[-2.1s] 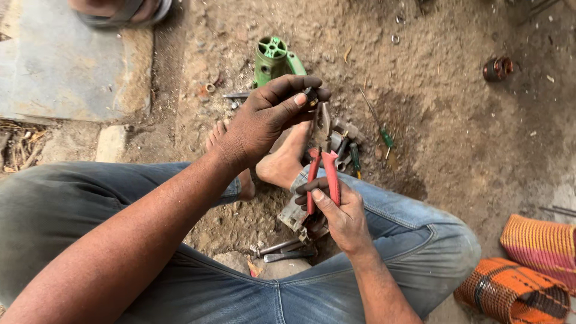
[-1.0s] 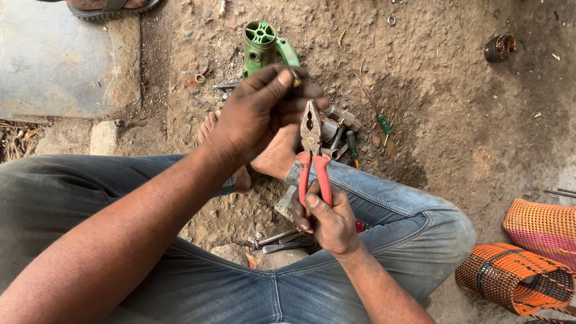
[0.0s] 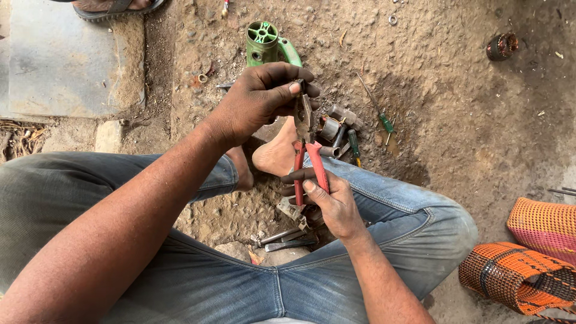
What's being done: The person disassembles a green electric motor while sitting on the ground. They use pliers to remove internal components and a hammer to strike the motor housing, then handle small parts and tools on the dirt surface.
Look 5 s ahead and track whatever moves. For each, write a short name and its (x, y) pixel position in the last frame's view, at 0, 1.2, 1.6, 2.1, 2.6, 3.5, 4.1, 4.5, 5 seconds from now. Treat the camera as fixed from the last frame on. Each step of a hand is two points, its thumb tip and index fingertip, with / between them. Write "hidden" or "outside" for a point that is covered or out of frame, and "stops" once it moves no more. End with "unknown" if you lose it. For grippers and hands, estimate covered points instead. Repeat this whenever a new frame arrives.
red-handled pliers: (306, 147) (230, 111) (224, 123) (223, 120) (227, 116) (226, 118) (232, 122) (236, 111) (253, 131)
small black and brass brush holder: (301, 87) (253, 85) (247, 106) hidden hidden (251, 102) (258, 109) (265, 93) (296, 108)
steel-handled hammer: hidden (311, 182) (299, 149) (306, 148) (290, 164) (292, 91) (333, 89) (309, 135) (272, 167)
left hand: (298, 85)/(310, 75) (232, 115)/(206, 106) (225, 122)/(204, 115) (225, 127)/(209, 121) (209, 123)/(203, 113) (216, 124)/(203, 120) (222, 126)/(210, 122) (230, 126)/(224, 115) (251, 145)/(237, 128)
right hand: (306, 182)/(293, 176) (331, 161)/(343, 153) (310, 155)/(314, 151) (314, 156)/(330, 151) (301, 179)/(304, 182) (269, 107)/(271, 109) (306, 112)/(311, 122) (298, 142)/(299, 145) (277, 133)/(275, 130)

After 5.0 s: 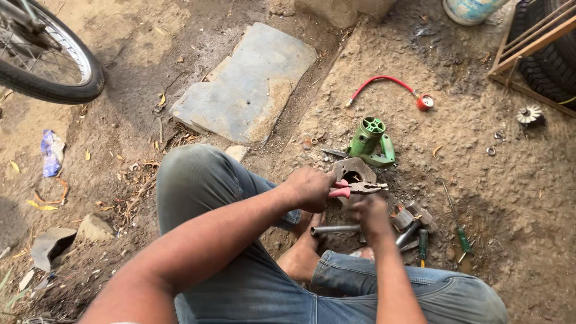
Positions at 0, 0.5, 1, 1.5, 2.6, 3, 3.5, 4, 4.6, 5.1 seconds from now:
red-handled pliers: (345, 188) (342, 195) (343, 210) (337, 207) (337, 207) (337, 207) (337, 207) (337, 207) (337, 207) hidden
small black and brass brush holder: (383, 186) (377, 194) (384, 201) (369, 190) (367, 189) (369, 190) (371, 191) (371, 193) (370, 191) (367, 197)
left hand: (336, 199)/(331, 184) (329, 201)/(325, 197) (340, 209)/(341, 202) (360, 195)/(371, 183) (363, 194)/(367, 185) (364, 196)/(367, 189) (366, 196)/(368, 190) (362, 194)/(368, 188) (363, 193)/(367, 188) (359, 199)/(363, 191)
right hand: (357, 201)/(356, 199) (380, 189)/(379, 188) (382, 201)/(381, 193) (371, 197)/(376, 190) (371, 199)/(375, 190) (372, 198)/(377, 186) (380, 195)/(377, 191) (379, 196)/(374, 197) (376, 198)/(373, 196) (375, 198)/(374, 197)

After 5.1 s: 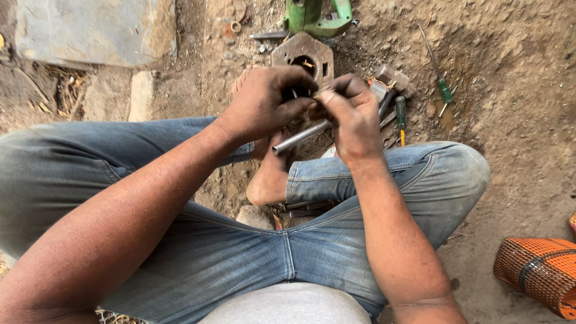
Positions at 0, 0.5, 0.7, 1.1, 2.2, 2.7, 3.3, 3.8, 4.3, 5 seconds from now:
small black and brass brush holder: (317, 94) (316, 104) (312, 104) (313, 103) (317, 98) (318, 103) hidden hidden (420, 64) hidden
left hand: (307, 101)/(310, 87) (305, 93)/(302, 82) (303, 92)/(298, 80) (302, 95)/(296, 86) (300, 102)/(295, 92) (302, 104)/(295, 94) (301, 93)/(302, 88) (307, 76)/(311, 79) (280, 91)/(276, 79) (271, 100)/(270, 86)
right hand: (328, 92)/(327, 91) (315, 107)/(322, 103) (311, 106)/(319, 100) (309, 106)/(319, 99) (314, 98)/(319, 92) (321, 108)/(322, 95) (306, 100)/(318, 91) (270, 55)/(286, 47) (416, 73)/(418, 56) (399, 75)/(391, 69)

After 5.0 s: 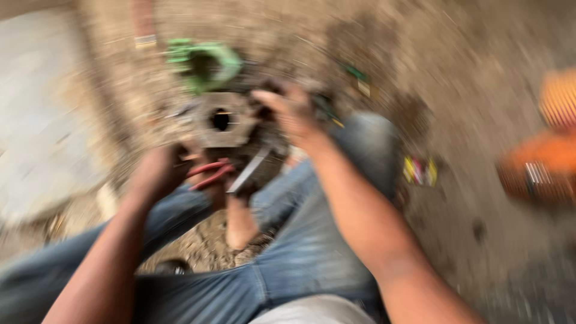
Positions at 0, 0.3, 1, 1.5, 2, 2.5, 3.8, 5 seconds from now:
left hand: (194, 161)/(190, 150) (184, 176)/(179, 165) (187, 180)/(184, 170) (182, 184)/(179, 172) (183, 188)/(181, 175) (182, 188)/(182, 176) (209, 134)/(212, 129) (252, 105)/(249, 103)
right hand: (260, 94)/(254, 93) (328, 73)/(315, 76) (356, 187)/(354, 189) (363, 127)/(363, 126) (350, 201)/(347, 205) (359, 175)/(359, 178) (316, 85)/(316, 82) (312, 93)/(315, 91)

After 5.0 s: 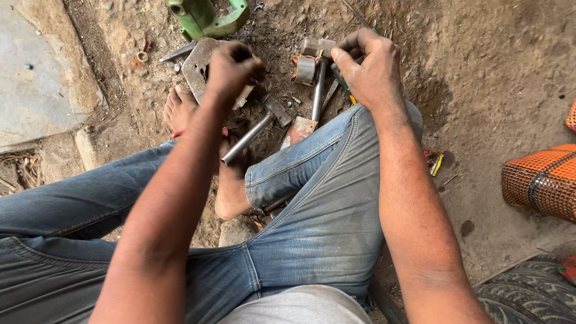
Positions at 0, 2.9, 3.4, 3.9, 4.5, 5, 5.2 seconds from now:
green motor housing: (207, 18) hidden hidden (110, 33) (130, 15) (220, 52) (220, 37)
right hand: (339, 53)/(343, 51) (261, 124)/(250, 100) (277, 132)/(237, 97) (239, 110)/(222, 72) (261, 127)/(254, 110) (281, 40)/(270, 39) (255, 56)/(262, 38)

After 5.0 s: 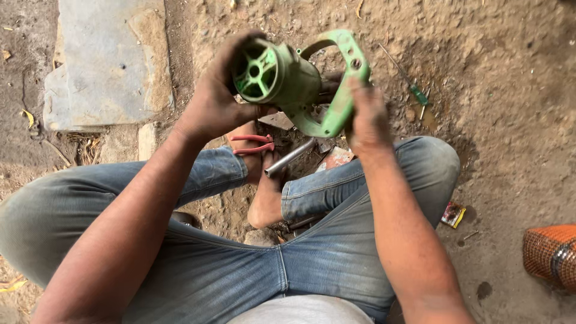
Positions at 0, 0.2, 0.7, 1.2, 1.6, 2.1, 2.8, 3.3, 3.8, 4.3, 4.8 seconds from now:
green motor housing: (301, 83) (303, 71) (296, 68) (318, 73) (323, 72) (284, 99) (282, 95) (290, 90) (293, 95) (300, 100) (299, 98)
steel chisel: (242, 73) (242, 73) (242, 73) (242, 73) (242, 73) (242, 73) (242, 73) (252, 63) (209, 23) (274, 110) (263, 84)
left hand: (277, 109)/(258, 33) (267, 97)/(253, 29) (260, 107)/(244, 42) (263, 84)/(257, 37) (256, 134)/(247, 115) (254, 149)/(247, 120) (223, 87)/(227, 77) (244, 79)/(246, 73) (244, 43)/(241, 31) (289, 93)/(282, 81) (290, 86)/(280, 78)
right hand: (355, 82)/(341, 80) (329, 90)/(333, 78) (309, 102)/(329, 69) (360, 68)/(338, 76) (357, 64)/(355, 68) (293, 127)/(305, 117) (327, 81)/(334, 89) (310, 105)/(322, 95) (298, 104)/(326, 76) (313, 119)/(327, 111) (280, 152)/(302, 137)

